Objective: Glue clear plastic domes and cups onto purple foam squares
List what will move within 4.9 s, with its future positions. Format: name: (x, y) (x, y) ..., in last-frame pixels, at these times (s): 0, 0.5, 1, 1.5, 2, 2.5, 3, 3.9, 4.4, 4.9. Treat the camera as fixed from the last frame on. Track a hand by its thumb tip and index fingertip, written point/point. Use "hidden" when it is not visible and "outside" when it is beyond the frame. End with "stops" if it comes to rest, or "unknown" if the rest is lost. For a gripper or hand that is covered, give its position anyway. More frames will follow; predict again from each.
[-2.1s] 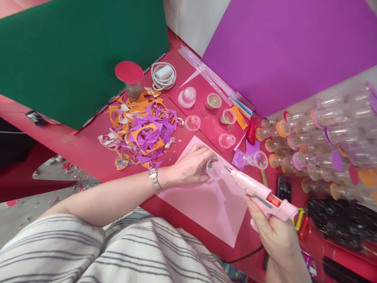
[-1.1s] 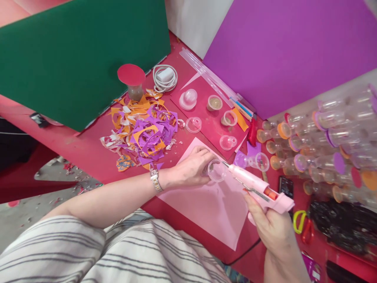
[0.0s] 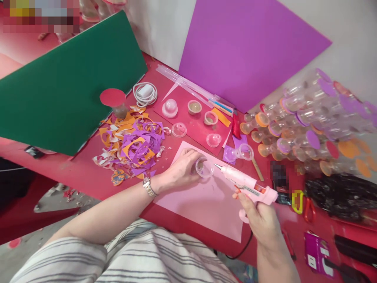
pink hot glue gun: (249, 187) (246, 191) (232, 189) (233, 188) (233, 188) (235, 184) (233, 180) (237, 178) (246, 182) (248, 203)
right hand: (239, 193)/(234, 195) (241, 199)/(228, 199) (222, 198)/(218, 196) (222, 198)/(220, 195) (222, 198)/(221, 195) (221, 195)/(220, 191) (220, 188)/(224, 194) (223, 187)/(228, 193) (230, 189)/(234, 199) (234, 211)/(232, 211)

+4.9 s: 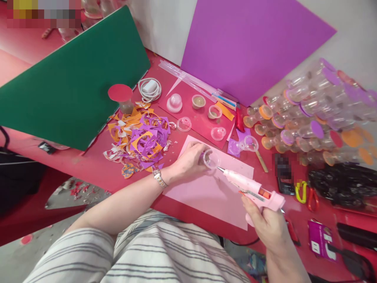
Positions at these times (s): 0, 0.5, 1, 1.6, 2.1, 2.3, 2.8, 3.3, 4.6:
pink hot glue gun: (254, 191) (243, 189) (254, 188) (250, 182) stops
clear plastic hourglass cup with purple base: (210, 159) (210, 159) (210, 159) (209, 159) (209, 159) (212, 162) (211, 168) (210, 169) (207, 170)
purple foam square: (243, 134) (243, 134) (243, 134) (243, 134) (243, 134) (243, 134) (243, 134) (242, 135) (287, 136)
left hand: (210, 170)/(209, 157) (211, 169)/(209, 158) (210, 169)/(209, 157) (212, 169)/(209, 155) (209, 166)/(208, 155) (212, 168)/(211, 157) (207, 170)/(211, 160) (196, 167)/(212, 156) (196, 169)/(199, 144)
right hand: (241, 198)/(239, 199) (234, 196)/(232, 197) (252, 193)/(241, 195) (251, 182)/(242, 185) (261, 191)/(254, 188) (258, 196)/(252, 191) (272, 154)/(265, 152) (243, 140)/(240, 132) (299, 137)/(288, 147)

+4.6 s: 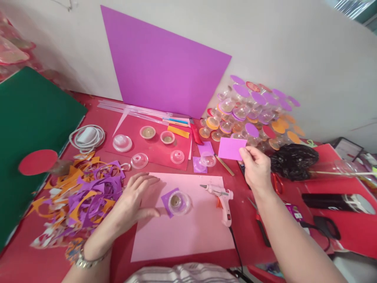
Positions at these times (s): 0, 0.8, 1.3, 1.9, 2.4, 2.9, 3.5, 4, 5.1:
purple foam square: (232, 149) (191, 199) (187, 214) (179, 205) (181, 208) (182, 204) (180, 204) (181, 204) (174, 210)
left hand: (161, 213)/(158, 183) (177, 198)/(171, 200) (166, 209)/(171, 211) (175, 198)/(172, 189) (180, 192)/(178, 185) (179, 187)/(177, 179) (179, 186)/(176, 179) (180, 186)/(176, 180) (175, 210)/(176, 202)
right hand: (239, 149)/(237, 157) (204, 197)/(206, 184) (202, 209)/(195, 213) (195, 200)/(192, 198) (193, 213)/(200, 215) (190, 212)/(198, 215) (190, 211)/(196, 212) (191, 211)/(197, 211) (164, 227)/(169, 196)

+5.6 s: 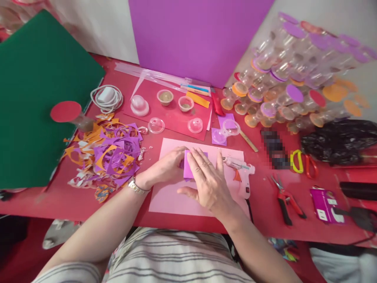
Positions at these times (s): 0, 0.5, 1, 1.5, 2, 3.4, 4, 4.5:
purple foam square: (194, 165) (188, 155) (185, 156) (186, 156) (184, 157) (185, 156) (190, 155) (188, 155)
left hand: (189, 166)/(194, 163) (189, 160)/(192, 155) (185, 162)/(191, 154) (189, 164)/(193, 153) (189, 168)/(190, 149) (189, 165)/(190, 160) (185, 158)/(189, 157) (187, 160)/(190, 155)
right hand: (179, 183)/(185, 153) (178, 178)/(186, 149) (173, 177)/(181, 149) (177, 179)/(186, 146) (181, 177)/(186, 147) (177, 173)/(183, 147) (209, 170)/(210, 153) (296, 156)/(289, 152)

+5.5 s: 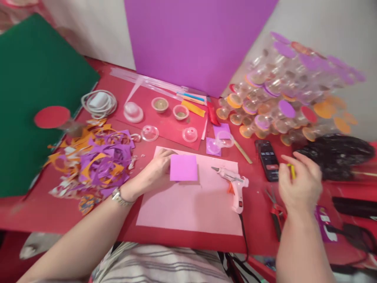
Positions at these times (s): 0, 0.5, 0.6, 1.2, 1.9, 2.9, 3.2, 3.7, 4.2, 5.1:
clear plastic hourglass cup with purple base: hidden (175, 172) (176, 174) (180, 174) (189, 182) (176, 180) (176, 180) (176, 180) (176, 180) (172, 182)
purple foam square: (184, 167) (177, 170) (176, 170) (183, 161) (191, 166) (179, 179) (179, 180) (178, 181) (173, 183) (177, 181)
left hand: (179, 173)/(180, 169) (177, 173)/(182, 166) (174, 172)/(180, 164) (181, 174)/(182, 150) (179, 185)/(185, 155) (167, 158)/(172, 150) (168, 160)/(176, 155) (167, 159)/(177, 156) (171, 162)/(179, 163) (173, 160)/(178, 161)
right hand: (280, 164)/(278, 156) (172, 191)/(175, 161) (171, 190)/(173, 161) (183, 198)/(194, 168) (196, 166)/(185, 159) (176, 187)/(169, 167) (175, 189)/(169, 168) (176, 190)/(166, 171) (175, 203)/(176, 175) (175, 195)/(171, 175)

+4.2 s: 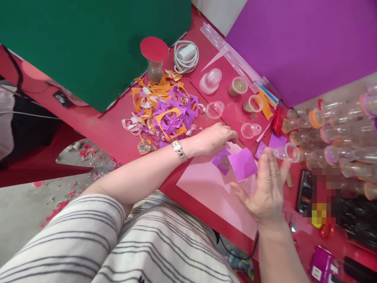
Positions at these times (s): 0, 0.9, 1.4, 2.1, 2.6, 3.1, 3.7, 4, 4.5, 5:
left hand: (225, 144)/(232, 148) (229, 143)/(230, 146) (228, 143)/(228, 147) (230, 143)/(226, 148) (230, 142)/(224, 146) (226, 143)/(221, 147) stops
right hand: (226, 182)/(265, 158) (220, 175)/(244, 156) (223, 183)/(242, 163) (220, 179)/(245, 160) (229, 181)/(238, 163) (228, 183)/(259, 162) (223, 176)/(245, 158) (226, 177)/(244, 159) (222, 183)/(247, 166) (223, 172)/(250, 157)

